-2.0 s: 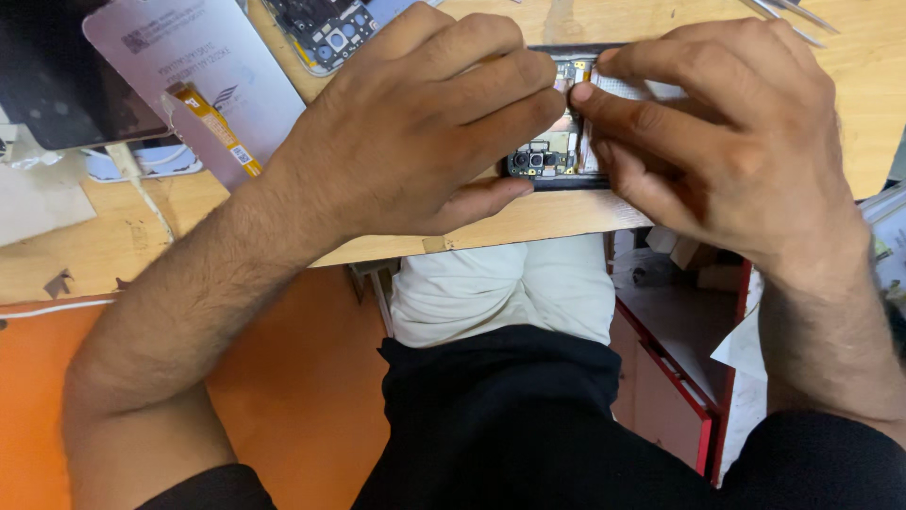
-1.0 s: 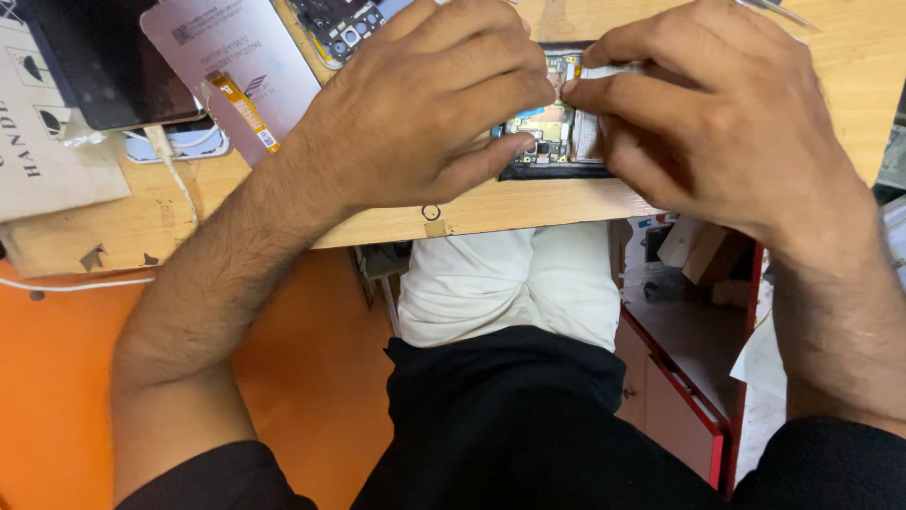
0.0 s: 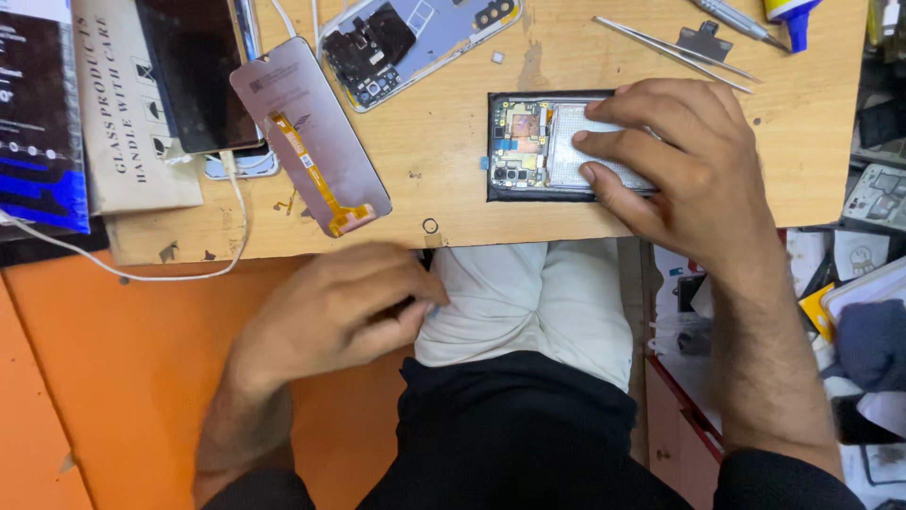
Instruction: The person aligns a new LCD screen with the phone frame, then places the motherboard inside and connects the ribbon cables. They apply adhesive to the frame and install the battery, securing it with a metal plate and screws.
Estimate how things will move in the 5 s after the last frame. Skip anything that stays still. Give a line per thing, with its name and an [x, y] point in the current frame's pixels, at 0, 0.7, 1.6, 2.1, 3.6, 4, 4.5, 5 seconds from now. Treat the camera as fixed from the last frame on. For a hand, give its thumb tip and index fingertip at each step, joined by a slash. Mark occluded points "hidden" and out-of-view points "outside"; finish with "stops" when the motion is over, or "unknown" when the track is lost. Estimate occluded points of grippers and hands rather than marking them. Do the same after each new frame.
opened black phone frame: [587, 146] [604, 137] [604, 137] [604, 137] [613, 135] stops
small gold flex cable: hidden hidden hidden hidden [566, 187] [567, 182] [622, 219] [664, 216]
left hand: [417, 307]/[422, 292] [427, 303]/[421, 289] outside [466, 146]/[471, 147] [529, 197]/[536, 155] [533, 191]/[551, 158] [578, 231]/[580, 180] [555, 206]/[559, 181]
right hand: [587, 166]/[587, 145] [660, 123]/[672, 118] [694, 117]/[700, 120] [729, 143]/[735, 136] [591, 198]/[596, 186] [584, 188]/[591, 180] [635, 231]/[637, 219] [697, 230]/[676, 238]

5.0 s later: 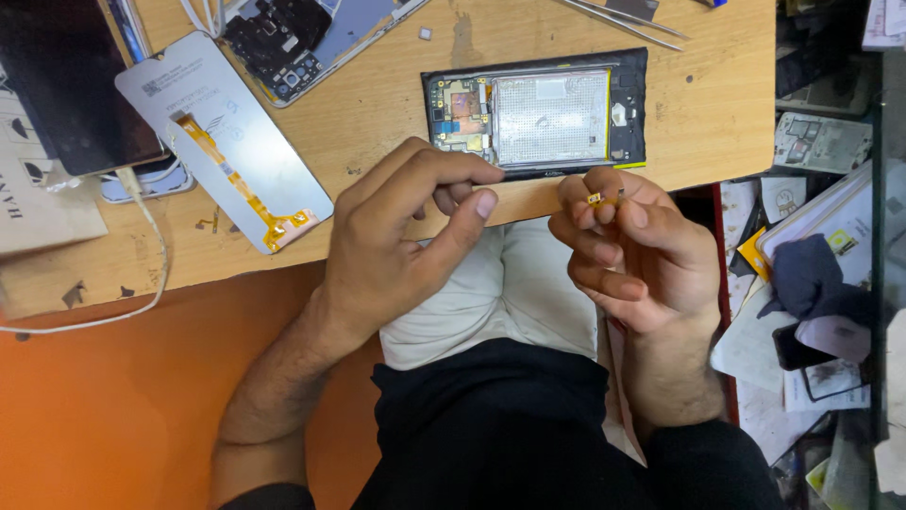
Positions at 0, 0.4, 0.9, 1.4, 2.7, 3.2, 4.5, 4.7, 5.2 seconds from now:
small gold flex cable: [599, 197] [508, 173] [498, 164] [497, 168] [495, 169] [495, 170] [497, 174] [488, 173] hidden
left hand: [490, 198]/[490, 173] [459, 188]/[466, 148] [463, 194]/[474, 153] [466, 195]/[472, 160] [456, 182]/[471, 159] [457, 188]/[470, 160] [453, 180]/[468, 158] [453, 186]/[469, 161] [440, 194]/[448, 160]
right hand: [631, 209]/[613, 218] [535, 171]/[534, 158] [518, 167]/[518, 160] [523, 170]/[519, 164] [522, 168]/[519, 165] [522, 172]/[519, 165] [518, 177]/[515, 164] [514, 180]/[511, 167] [519, 110]/[521, 97]

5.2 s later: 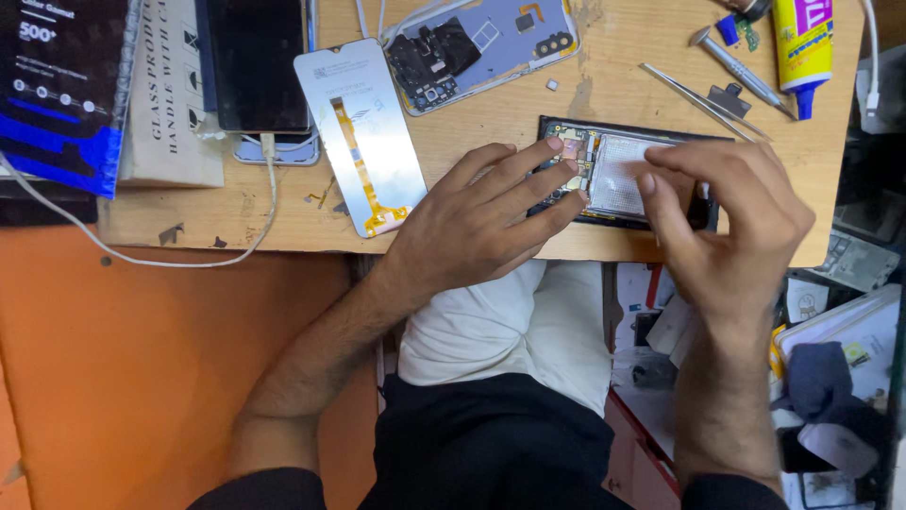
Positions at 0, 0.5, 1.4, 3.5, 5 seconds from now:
yellow T7000 glue tube: [803, 35] [803, 35] [803, 35] hidden [743, 380]
blue glue cap with pin: [804, 102] [804, 102] [804, 102] hidden [546, 182]
tiny square silver component: [552, 85] [542, 74] [543, 147] hidden hidden
left hand: [547, 224]/[570, 197] [515, 198]/[506, 194] [507, 183]/[496, 182] [526, 199]/[530, 195] [568, 236]/[570, 177]
right hand: [645, 170]/[655, 160] [551, 81]/[561, 70] [550, 146]/[554, 135] unknown

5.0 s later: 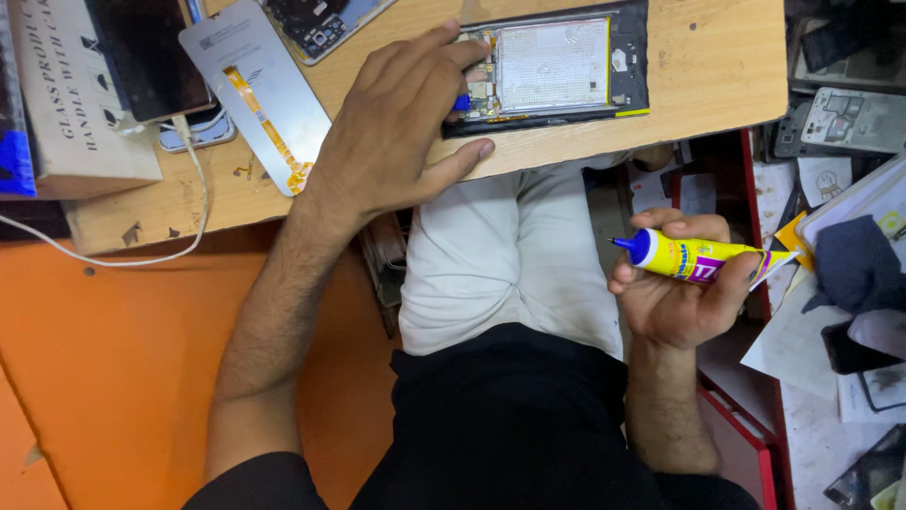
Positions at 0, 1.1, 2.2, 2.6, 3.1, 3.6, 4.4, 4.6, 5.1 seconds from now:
opened black phone frame: [545, 68] [541, 89] [534, 116] [535, 117] [528, 118] [525, 120] [521, 121] [520, 119] [531, 111]
yellow T7000 glue tube: [704, 261] [609, 205] [576, 210] [576, 208] [565, 210] [571, 209] [583, 207] stops
blue glue cap with pin: [462, 103] [475, 141] [472, 118] [469, 119] [464, 120] [464, 122] [462, 122] stops
left hand: [482, 148]/[458, 82] [491, 133]/[478, 130] [481, 146]/[461, 130] [476, 133]/[462, 130] [477, 127]/[467, 126] [475, 128]/[470, 127] [473, 128]/[466, 122] [472, 127]/[465, 123] [473, 128]/[473, 121]
right hand: [766, 261]/[679, 237] [623, 210]/[590, 155] [586, 227]/[556, 152] [589, 226]/[558, 149] [574, 230]/[546, 153] [586, 223]/[554, 152] [598, 219]/[566, 147] [601, 218]/[572, 145] [608, 215]/[578, 144]

